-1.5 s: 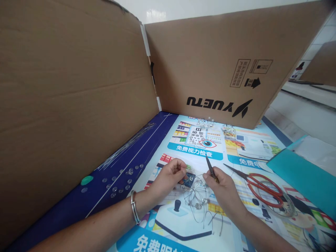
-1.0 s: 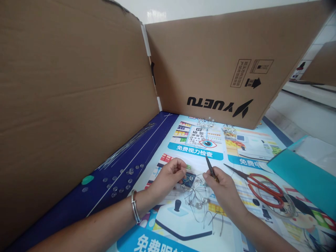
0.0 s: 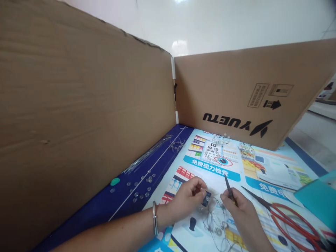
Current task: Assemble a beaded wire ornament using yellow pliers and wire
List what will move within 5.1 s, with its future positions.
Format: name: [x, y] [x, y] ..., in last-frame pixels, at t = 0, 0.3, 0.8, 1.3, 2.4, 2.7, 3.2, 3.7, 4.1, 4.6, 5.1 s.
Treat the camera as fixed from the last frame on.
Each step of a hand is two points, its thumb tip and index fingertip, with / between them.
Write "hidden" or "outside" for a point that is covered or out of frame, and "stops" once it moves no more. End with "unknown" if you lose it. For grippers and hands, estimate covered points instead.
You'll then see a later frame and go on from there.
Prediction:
yellow-handled pliers: [230, 191] [228, 188] [228, 188] [229, 192] [230, 193] [230, 193] [238, 193] [240, 193] [237, 193] [245, 188] [238, 192]
small beaded wire ornament: [177, 146] [177, 146] [180, 141] [180, 143] [194, 166] [196, 168] [198, 171] stops
large beaded wire ornament with loops: [216, 218] [215, 211] [218, 214] stops
left hand: [177, 191]/[177, 189] [176, 189]/[176, 186] [147, 143]/[149, 140] [150, 136]/[151, 137] [159, 174]/[164, 161] [158, 175]/[161, 170] [159, 169]/[161, 171] [160, 172]/[161, 170] [159, 172]/[161, 169] [162, 172]/[163, 172] [161, 167]/[163, 168]
right hand: [194, 193]/[195, 199] [193, 193]/[195, 200] [194, 193]/[195, 199] [194, 193]/[195, 199] [194, 193]/[196, 200] [195, 194]/[196, 200] [199, 190]/[200, 197] [200, 188]/[203, 195] [199, 189]/[201, 196] [209, 184]/[205, 187] [205, 187]/[204, 182]

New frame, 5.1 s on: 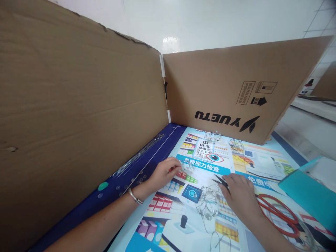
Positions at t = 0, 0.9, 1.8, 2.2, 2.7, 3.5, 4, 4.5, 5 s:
yellow-handled pliers: [225, 184] [237, 192] stops
small beaded wire ornament: [187, 169] [209, 185] [212, 188] [216, 190] outside outside outside outside outside
left hand: [151, 165]/[153, 167] [164, 178]/[162, 186] [171, 192]/[169, 187] [169, 187]/[167, 191] [154, 248]/[150, 251] [144, 250]/[143, 251] outside outside outside
right hand: [194, 182]/[194, 177] [180, 194]/[175, 199] [181, 199]/[181, 210] [181, 201]/[188, 207] outside/[176, 229] outside/[196, 226] outside/[181, 231] outside/[180, 241] outside/[177, 238]

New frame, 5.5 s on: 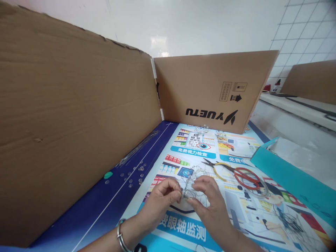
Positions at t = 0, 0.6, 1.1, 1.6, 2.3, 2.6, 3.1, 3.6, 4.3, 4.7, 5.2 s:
small beaded wire ornament: [190, 190] [189, 191] [190, 192] [183, 196] [184, 200] [172, 182] [172, 178] [171, 178] [169, 169] stops
left hand: [151, 190]/[148, 193] [154, 204]/[153, 205] [154, 207]/[155, 208] [144, 199]/[149, 201] [143, 200]/[150, 204] [133, 174]/[138, 175] [137, 173]/[141, 176] [138, 173]/[141, 176] [131, 170]/[133, 165] [157, 206]/[162, 201] [164, 180]/[162, 178]
right hand: [163, 196]/[164, 186] [161, 201]/[165, 175] [157, 202]/[165, 177] [164, 215]/[158, 177] [155, 220]/[154, 185] [169, 187]/[166, 186] [174, 172]/[176, 166] [175, 170]/[176, 168] [174, 170]/[176, 165] [177, 165]/[177, 169] [179, 165]/[180, 171]

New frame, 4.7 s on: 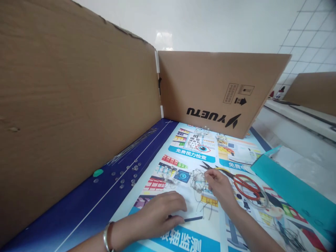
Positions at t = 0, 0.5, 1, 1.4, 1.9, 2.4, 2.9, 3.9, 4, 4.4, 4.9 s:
large beaded wire ornament with loops: [198, 181] [202, 184] [209, 188] [210, 187] [209, 186] [203, 178] [198, 176] [197, 178] [197, 178] [197, 178] [192, 175]
left hand: [152, 218]/[159, 212] [161, 187]/[159, 184] [171, 180]/[163, 177] [172, 183]/[165, 175] [172, 184]/[166, 175] [166, 192]/[161, 178] [161, 193]/[159, 178] [162, 198]/[161, 184] [161, 197]/[160, 184] [163, 201]/[159, 185] [172, 229]/[170, 217]
right hand: [176, 171]/[176, 175] [180, 171]/[180, 178] [187, 171]/[187, 178] [188, 171]/[187, 178] [189, 172]/[189, 176] [186, 167]/[186, 171] [182, 167]/[181, 172] [182, 168]/[182, 173] [182, 169]/[181, 174] [178, 170]/[179, 177] [176, 171]/[178, 179]

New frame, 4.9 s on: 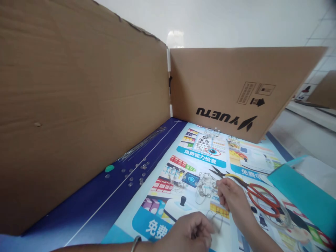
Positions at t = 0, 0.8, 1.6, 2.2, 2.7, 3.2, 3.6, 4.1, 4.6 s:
small beaded wire ornament: [175, 178] [175, 178] [175, 178] [175, 178] [175, 178] [170, 163] [176, 161] [175, 159] [176, 157]
left hand: [184, 249]/[181, 234] outside/[187, 247] outside/[186, 247] [162, 239]/[172, 205] [148, 200]/[155, 183] [136, 168]/[138, 154] [143, 168]/[159, 157] [149, 159]/[155, 157] [149, 160]/[153, 150]

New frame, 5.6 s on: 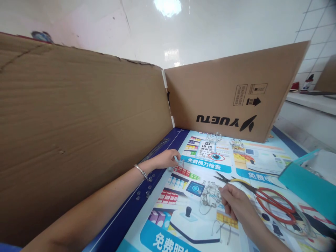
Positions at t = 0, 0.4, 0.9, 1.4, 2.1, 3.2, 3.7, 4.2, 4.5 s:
left hand: [147, 161]/[151, 158] [147, 162]/[151, 159] [148, 163]/[152, 158] [145, 169]/[152, 155] [167, 185]/[168, 184] [172, 186]/[172, 185] [174, 181]/[172, 186] [169, 188]/[174, 183] [171, 190]/[172, 184]
right hand: [192, 186]/[197, 199] [191, 185]/[196, 198] [191, 185]/[196, 198] [190, 185]/[194, 198] [192, 185]/[196, 197] [191, 184]/[196, 198] [192, 182]/[196, 197] [196, 180]/[199, 191] [195, 181]/[199, 192]

